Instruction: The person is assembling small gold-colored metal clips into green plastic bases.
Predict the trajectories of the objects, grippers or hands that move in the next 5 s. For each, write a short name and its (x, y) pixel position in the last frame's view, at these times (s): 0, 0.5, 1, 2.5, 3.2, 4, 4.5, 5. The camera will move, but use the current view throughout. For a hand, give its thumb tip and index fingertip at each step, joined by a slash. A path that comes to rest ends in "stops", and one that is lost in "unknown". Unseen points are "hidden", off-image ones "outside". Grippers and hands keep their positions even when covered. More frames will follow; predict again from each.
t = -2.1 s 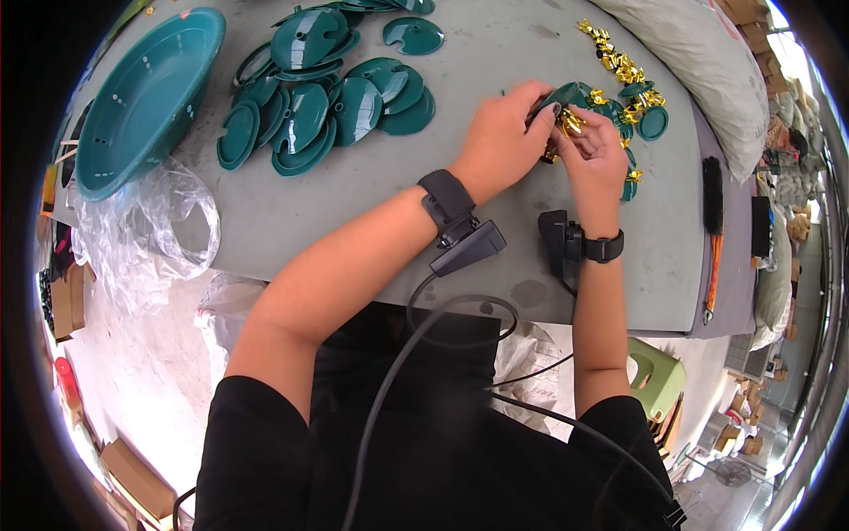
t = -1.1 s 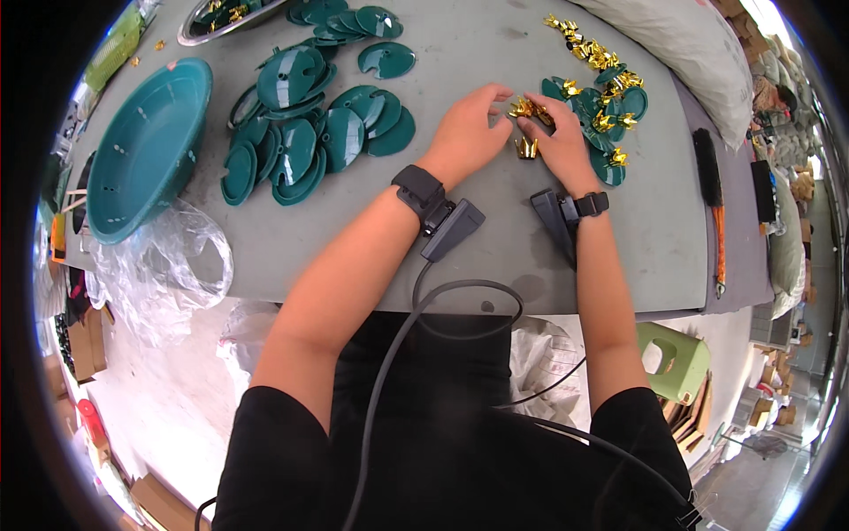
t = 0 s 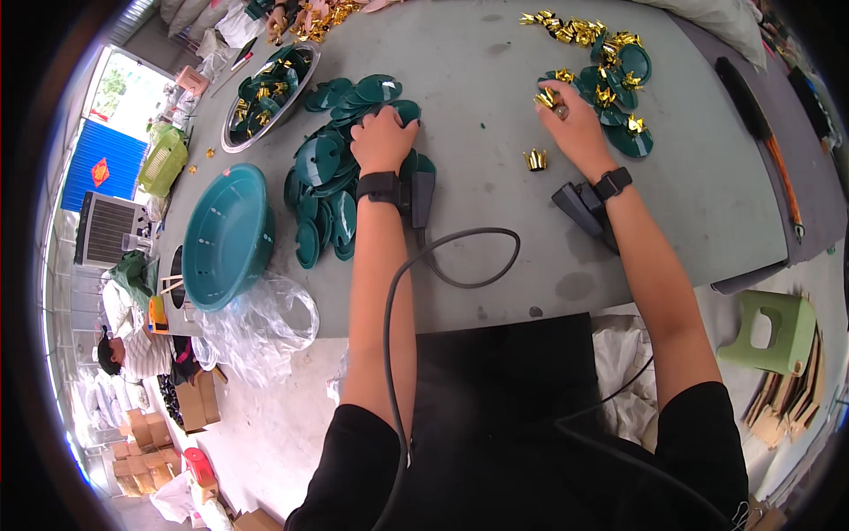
green plastic disc: (402, 114) (422, 95) (504, 114) hidden hidden hidden hidden hidden
green plastic disc: (374, 193) (374, 193) (374, 193) (374, 193) (383, 159) (395, 120) (495, 107) (503, 112)
handful of gold clips: (548, 98) (547, 91) (535, 121) (546, 125) (542, 121) (538, 119) (538, 124) (532, 118)
gold metal clip: (536, 161) (536, 161) (536, 161) hidden (552, 152) hidden hidden hidden
left hand: (416, 130)/(396, 124) (421, 101)/(406, 77) (502, 129)/(492, 115) (482, 136)/(479, 102) (400, 149)/(375, 154) (402, 109)/(386, 120) (500, 130)/(492, 109) (516, 141)/(501, 105)
right hand: (535, 113)/(544, 95) (531, 107)/(543, 88) (515, 134)/(520, 111) (537, 138)/(535, 134) (533, 129)/(528, 130) (526, 125)/(528, 114) (520, 135)/(525, 106) (526, 119)/(528, 108)

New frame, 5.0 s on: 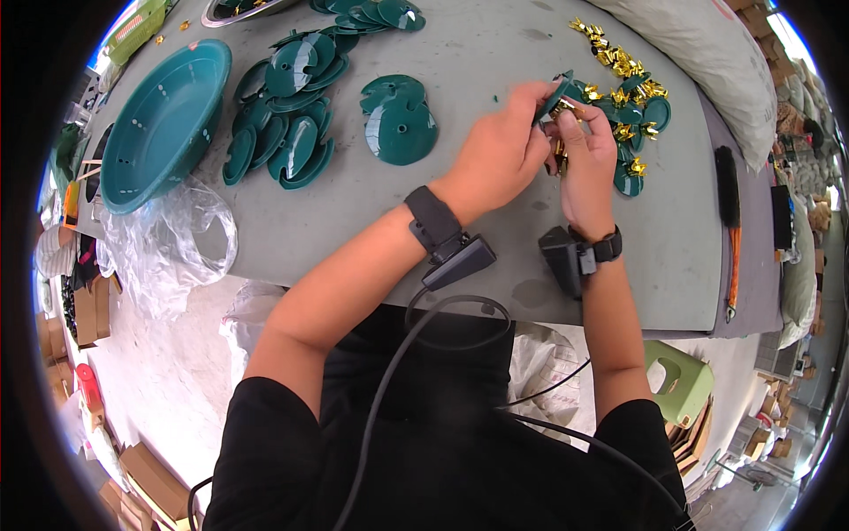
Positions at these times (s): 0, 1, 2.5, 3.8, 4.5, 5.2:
handful of gold clips: (562, 117) (556, 132) (561, 122) (558, 122) (555, 129) (538, 122)
left hand: (541, 131)/(548, 91) (422, 96)/(378, 74) (525, 105)/(522, 92) (535, 104)/(532, 111) (533, 119)/(535, 99) (520, 113)/(519, 100)
right hand: (560, 116)/(561, 106) (537, 132)/(533, 119) (535, 129)/(550, 103) (538, 124)/(540, 106) (531, 131)/(542, 127) (542, 119)/(534, 139)

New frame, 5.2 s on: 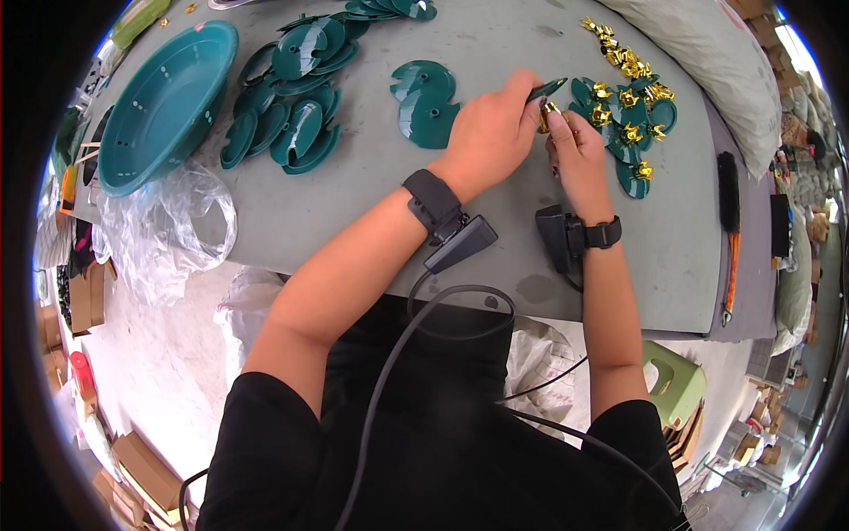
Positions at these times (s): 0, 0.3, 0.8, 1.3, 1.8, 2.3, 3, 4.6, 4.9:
green plastic disc: (545, 90) (554, 96) (566, 104) (693, 217) stops
green plastic disc: (423, 81) (423, 81) (423, 81) (423, 81) (447, 49) (553, 100) (541, 106) hidden hidden
green plastic disc: (428, 119) (428, 119) (428, 119) (428, 119) (428, 119) (523, 143) (535, 184) (584, 116) (641, 119)
handful of gold clips: (548, 117) (561, 131) (579, 132) (593, 126) (575, 122) (569, 123) (557, 119) hidden hidden
left hand: (532, 107)/(531, 94) (543, 114)/(540, 97) (554, 127)/(553, 101) (443, 101)/(404, 69) (451, 56)/(411, 39) (533, 101)/(539, 86) (526, 101)/(529, 92) (526, 107)/(518, 101) (526, 112)/(519, 102)
right hand: (553, 114)/(543, 134) (578, 109)/(547, 137) (591, 109)/(568, 133) (602, 115)/(579, 103) (580, 107)/(578, 106) (544, 127)/(571, 106) (565, 118)/(557, 99) (593, 120)/(604, 111) (658, 129)/(686, 128)

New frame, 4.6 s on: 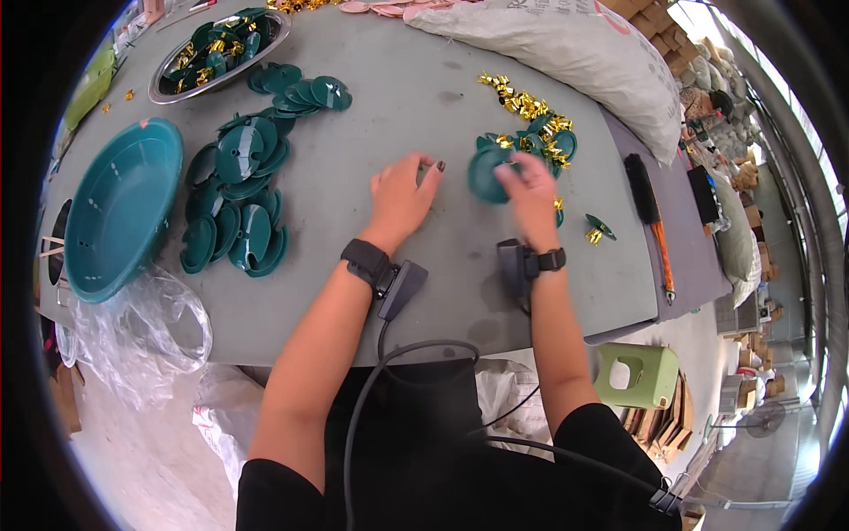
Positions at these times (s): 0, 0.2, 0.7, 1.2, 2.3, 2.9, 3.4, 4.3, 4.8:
green plastic disc: (492, 174) (544, 160) hidden hidden hidden hidden (560, 238) stops
pile of gold clips: (519, 101) (519, 101) (519, 101) (519, 101) (524, 110) (476, 85) (440, 97) (408, 142) (416, 150)
left hand: (442, 176)/(434, 171) (442, 180)/(435, 172) (440, 189)/(438, 179) (436, 188)/(437, 180) (435, 195)/(436, 186) (441, 194)/(443, 185) (439, 189)/(438, 176) (410, 157)/(386, 127) (430, 181)/(397, 143)
right hand: (501, 173)/(510, 161) (561, 161)/(586, 152) (534, 142)/(548, 131) (558, 152)/(567, 136) (542, 107)/(560, 111) (480, 78)/(483, 73) (432, 88)/(436, 77) (424, 73)/(419, 73) (457, 51)/(476, 50)

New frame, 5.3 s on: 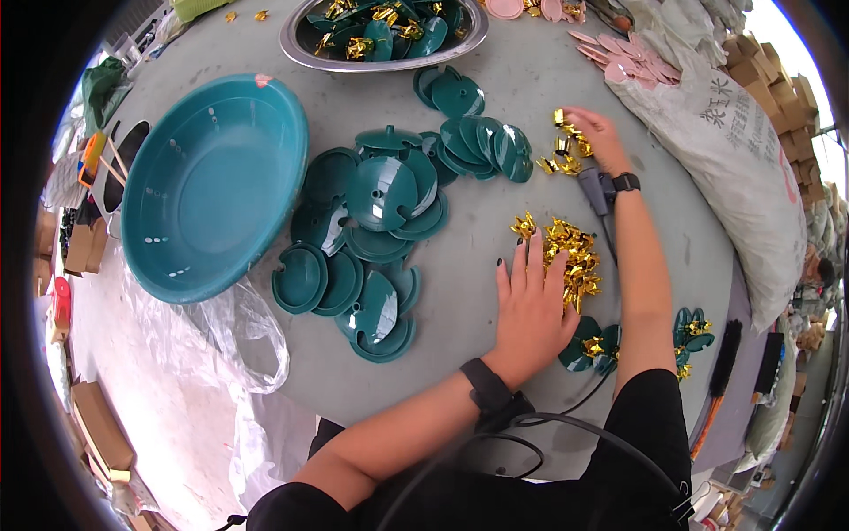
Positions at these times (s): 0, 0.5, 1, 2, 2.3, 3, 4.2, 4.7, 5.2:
pile of gold clips: (568, 255) (559, 243) (555, 321) (546, 314) (544, 314) (534, 311) stops
green plastic disc: hidden hidden hidden hidden hidden hidden (581, 346) (583, 363) (580, 369)
gold metal clip: hidden hidden hidden hidden hidden hidden (626, 333) (610, 346) (606, 351)
right hand: (575, 113)/(566, 109) (544, 185)/(537, 175) (614, 280)/(616, 246) (575, 288)/(597, 262) (584, 270)/(592, 247) (576, 280)/(580, 271) (636, 362)/(632, 331) (594, 368)/(621, 350) (585, 372)/(605, 369)

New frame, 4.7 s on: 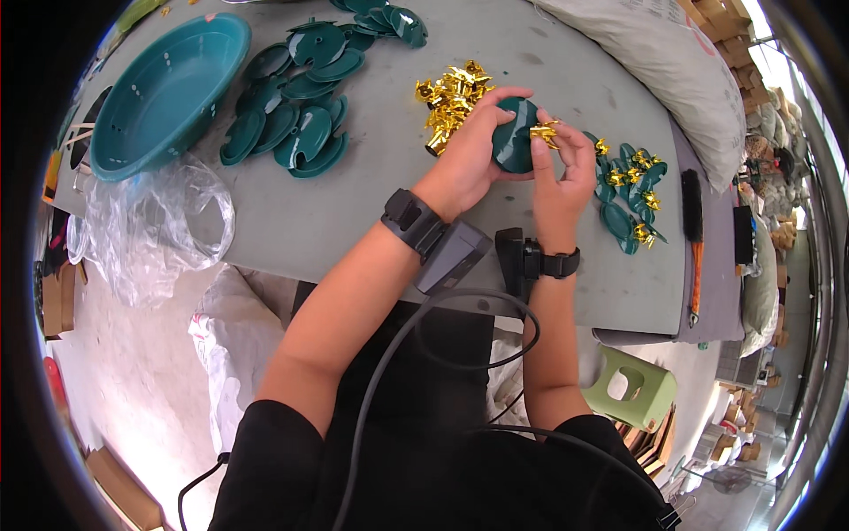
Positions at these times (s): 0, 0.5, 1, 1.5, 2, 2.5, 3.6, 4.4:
green plastic disc: (516, 134) (516, 136) (510, 132) (535, 144) (607, 145) (587, 137) stops
gold metal clip: (544, 133) (541, 135) (531, 139) (576, 149) (607, 158) (590, 127) stops
green plastic disc: hidden hidden hidden hidden (488, 91) (480, 109) (486, 110) (625, 122)
gold metal clip: hidden hidden hidden hidden hidden (505, 130) (507, 120) (615, 131)
left hand: (508, 112)/(529, 94) (508, 108)/(526, 99) (504, 105)/(518, 95) (532, 152)/(544, 129) (506, 96)/(510, 84) (465, 67)/(501, 72) (473, 72)/(512, 76) (431, 54)/(443, 46)
right hand: (531, 143)/(553, 126) (525, 151)/(544, 144) (516, 153)/(533, 145) (537, 156)/(536, 163) (617, 161)/(607, 159) (498, 132)/(514, 112) (493, 133)/(518, 109) (609, 129)/(594, 120)

